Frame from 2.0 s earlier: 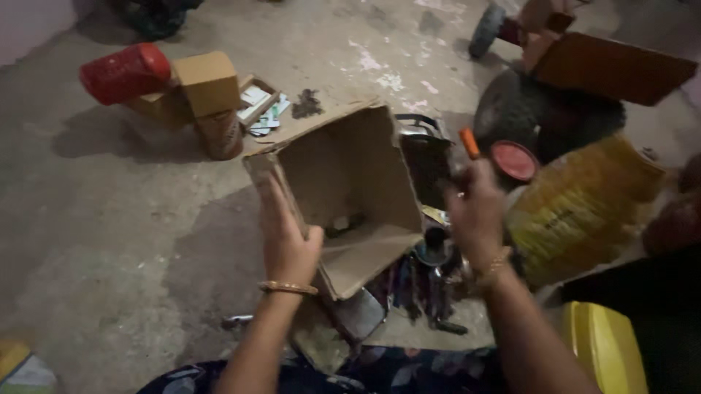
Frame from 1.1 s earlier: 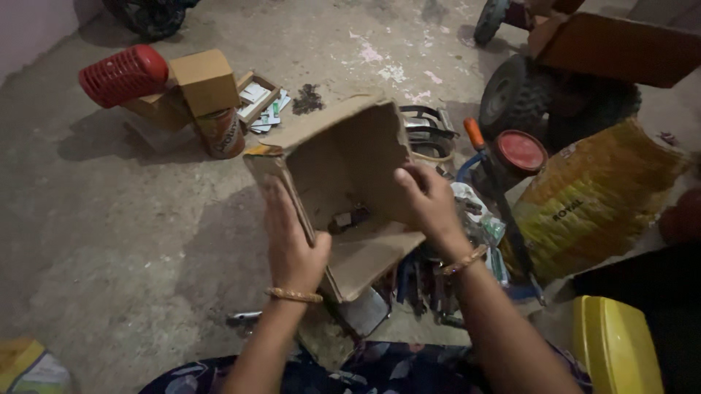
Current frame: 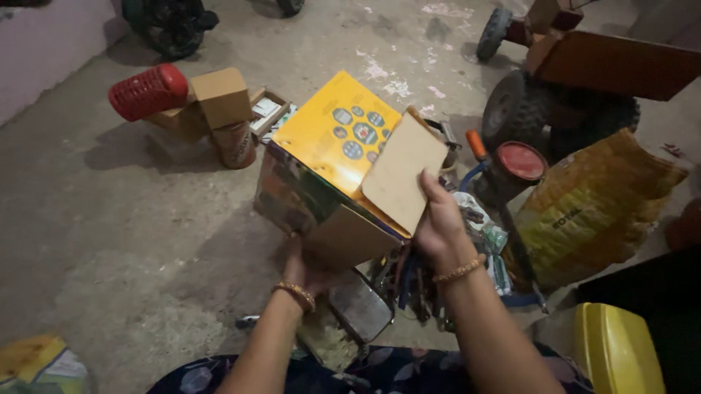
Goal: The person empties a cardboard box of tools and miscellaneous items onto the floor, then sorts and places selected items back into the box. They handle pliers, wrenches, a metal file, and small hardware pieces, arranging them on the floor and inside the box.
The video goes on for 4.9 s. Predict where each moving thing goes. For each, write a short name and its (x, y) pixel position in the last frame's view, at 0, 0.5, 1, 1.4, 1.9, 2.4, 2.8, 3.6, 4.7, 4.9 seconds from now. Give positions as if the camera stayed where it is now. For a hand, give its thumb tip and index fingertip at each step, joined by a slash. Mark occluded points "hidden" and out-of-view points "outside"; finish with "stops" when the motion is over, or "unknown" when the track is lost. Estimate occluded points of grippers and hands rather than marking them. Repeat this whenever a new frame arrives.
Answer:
open printed cardboard box: (345, 170) (363, 171) (384, 155) (387, 144) (365, 161) (292, 154) (200, 189) (227, 208) (192, 209) (192, 209)
left hand: (294, 234)/(329, 236) (303, 228)/(321, 228) (306, 213)/(304, 197) (300, 213)/(295, 191) (297, 218)/(295, 201) (301, 256)/(307, 244) (294, 236)/(291, 234) (292, 246)/(290, 246) (308, 265)/(302, 250) (310, 274)/(306, 255)
right hand: (427, 170)/(403, 164) (455, 187)/(423, 182) (482, 187)/(447, 179) (468, 188)/(437, 184) (458, 186)/(430, 186) (333, 163)/(342, 129) (152, 258)/(136, 236) (146, 288)/(152, 261) (468, 239)/(468, 232) (495, 241)/(495, 236)

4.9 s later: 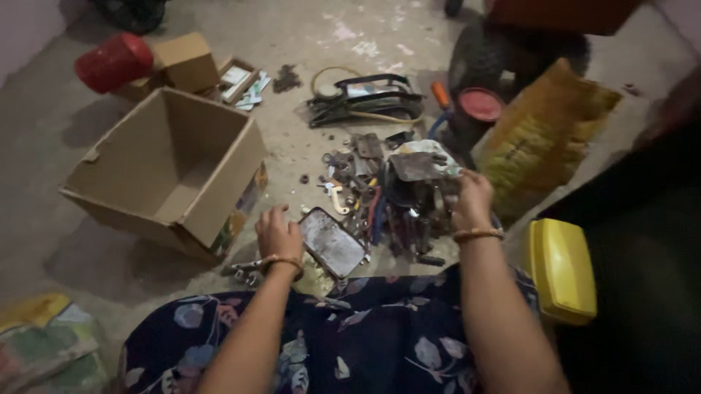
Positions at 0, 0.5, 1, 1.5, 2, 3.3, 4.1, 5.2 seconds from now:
flat dark rectangular plate: (414, 166) (414, 166) (417, 165) (402, 136) (312, 180) (279, 185) (261, 181) (267, 191)
left hand: (291, 222)/(285, 206) (313, 222)/(303, 208) (304, 218)/(296, 207) (307, 213)/(301, 201) (302, 192)/(301, 195) (258, 181)/(248, 180) (259, 184)/(257, 186) (252, 206)/(251, 209)
right hand: (456, 173)/(457, 169) (419, 196)/(435, 173) (409, 183)/(425, 165) (423, 166)/(436, 145) (350, 193)/(346, 181) (361, 196)/(358, 189) stops

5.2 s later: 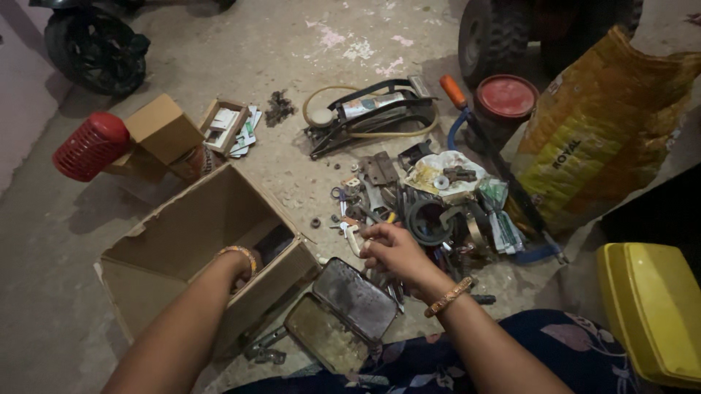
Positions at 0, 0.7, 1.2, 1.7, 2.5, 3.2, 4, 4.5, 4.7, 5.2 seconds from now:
rusty metal hinge: (379, 169) (379, 169) (375, 162) (375, 158) (343, 222) (243, 252) (268, 244) (277, 241) (273, 241) (260, 242)
left hand: (260, 266)/(261, 267) (214, 219)/(212, 199) (276, 234)/(261, 221) (276, 230)/(266, 225) (259, 238)/(263, 222) (232, 244)/(230, 242) (267, 268)/(260, 266) (255, 278)/(258, 261) (243, 279)/(246, 264) (286, 227)/(285, 209)
right hand: (369, 247)/(362, 236) (379, 234)/(374, 227) (364, 179)/(365, 175) (369, 171)/(370, 165) (367, 217)/(359, 218) (346, 212)/(340, 208) (346, 222)/(338, 218) (343, 225)/(336, 221) (344, 220)/(337, 218) (339, 221)/(341, 215)

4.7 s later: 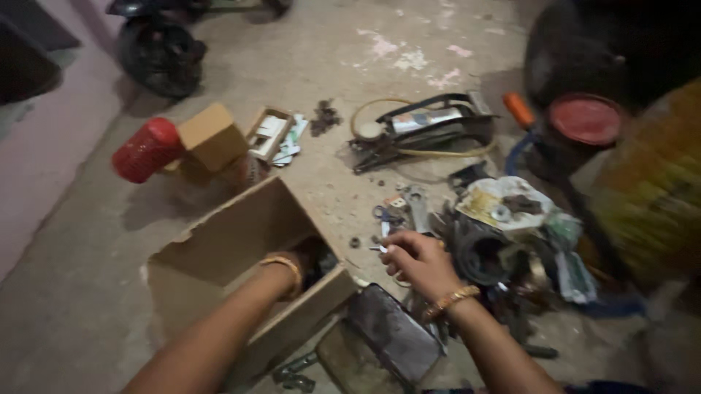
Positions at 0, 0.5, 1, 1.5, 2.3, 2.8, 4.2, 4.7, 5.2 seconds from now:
rusty metal hinge: (315, 257) (307, 257) (297, 257) stops
dark rubber ring: (524, 266) (524, 266) (524, 266) (516, 259) (520, 208) (395, 280) hidden hidden (245, 301)
left hand: (282, 294)/(286, 278) (338, 259)/(339, 239) (420, 317)/(421, 295) (419, 313)/(422, 292) (423, 305)/(413, 266) (416, 316)/(377, 245) (259, 306)/(274, 276) (263, 307)/(272, 294) (271, 216)/(270, 202)
right hand: (393, 248)/(385, 245) (390, 251)/(392, 245) (587, 235)/(587, 222) (544, 260)/(550, 236) (568, 227)/(553, 209) (427, 298)/(411, 283) (439, 256)/(440, 224) (437, 257)/(429, 245) (537, 199)/(534, 189)

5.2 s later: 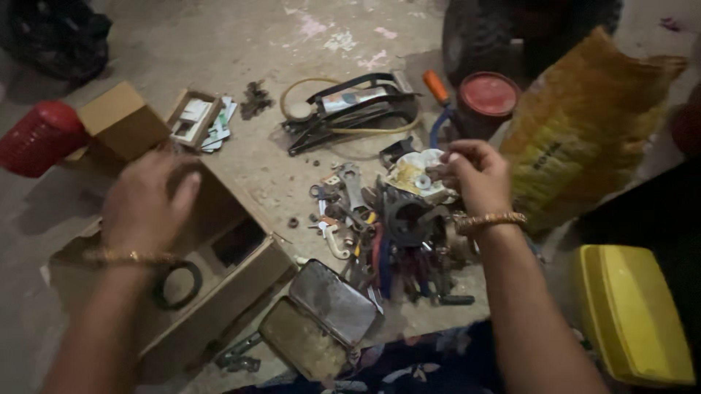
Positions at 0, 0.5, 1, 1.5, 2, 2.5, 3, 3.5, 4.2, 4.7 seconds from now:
dark rubber ring: (412, 222) (411, 217) (404, 213) (409, 198) (291, 193) (195, 273) (200, 276) (182, 276) stops
left hand: (200, 189)/(198, 176) (405, 220)/(384, 203) (404, 224)/(383, 210) (401, 200)/(401, 185) (281, 219)/(278, 199) (181, 277)/(183, 260) (190, 297)/(185, 280) (212, 229)/(199, 223) (421, 200)/(418, 185) (420, 225)/(415, 212)
right hand: (451, 155)/(449, 146) (474, 150)/(471, 144) (435, 181)/(439, 166) (433, 191)/(439, 171) (447, 177)/(455, 164) (412, 191)/(418, 179) (408, 195)/(415, 184) (408, 192)/(411, 182) (425, 193)/(421, 181) (465, 168)/(461, 156)

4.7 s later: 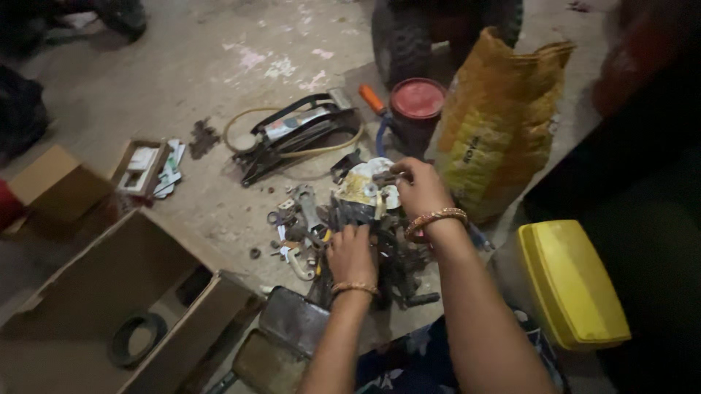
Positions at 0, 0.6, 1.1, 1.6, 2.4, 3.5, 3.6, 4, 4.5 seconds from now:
dark rubber ring: (356, 228) (365, 229) (223, 271) (163, 316) (161, 329) (127, 331) stops
round brass-colored metal part: hidden hidden hidden hidden hidden (407, 241) (407, 239) (402, 226) (364, 207)
left hand: (374, 240)/(367, 228) (394, 260)/(375, 215) (249, 279)/(201, 244) (165, 332)/(161, 291) (149, 348)/(159, 303) (319, 278)/(313, 251) (315, 279)/(309, 253) (303, 275)/(297, 254) (329, 279)/(302, 241)
right hand: (401, 179)/(396, 169) (404, 176)/(404, 166) (339, 227)/(341, 215) (342, 232)/(346, 217) (338, 239)/(341, 222) (403, 223)/(403, 211) (404, 232)/(406, 215) (406, 228)/(409, 214) (367, 194)/(361, 172)

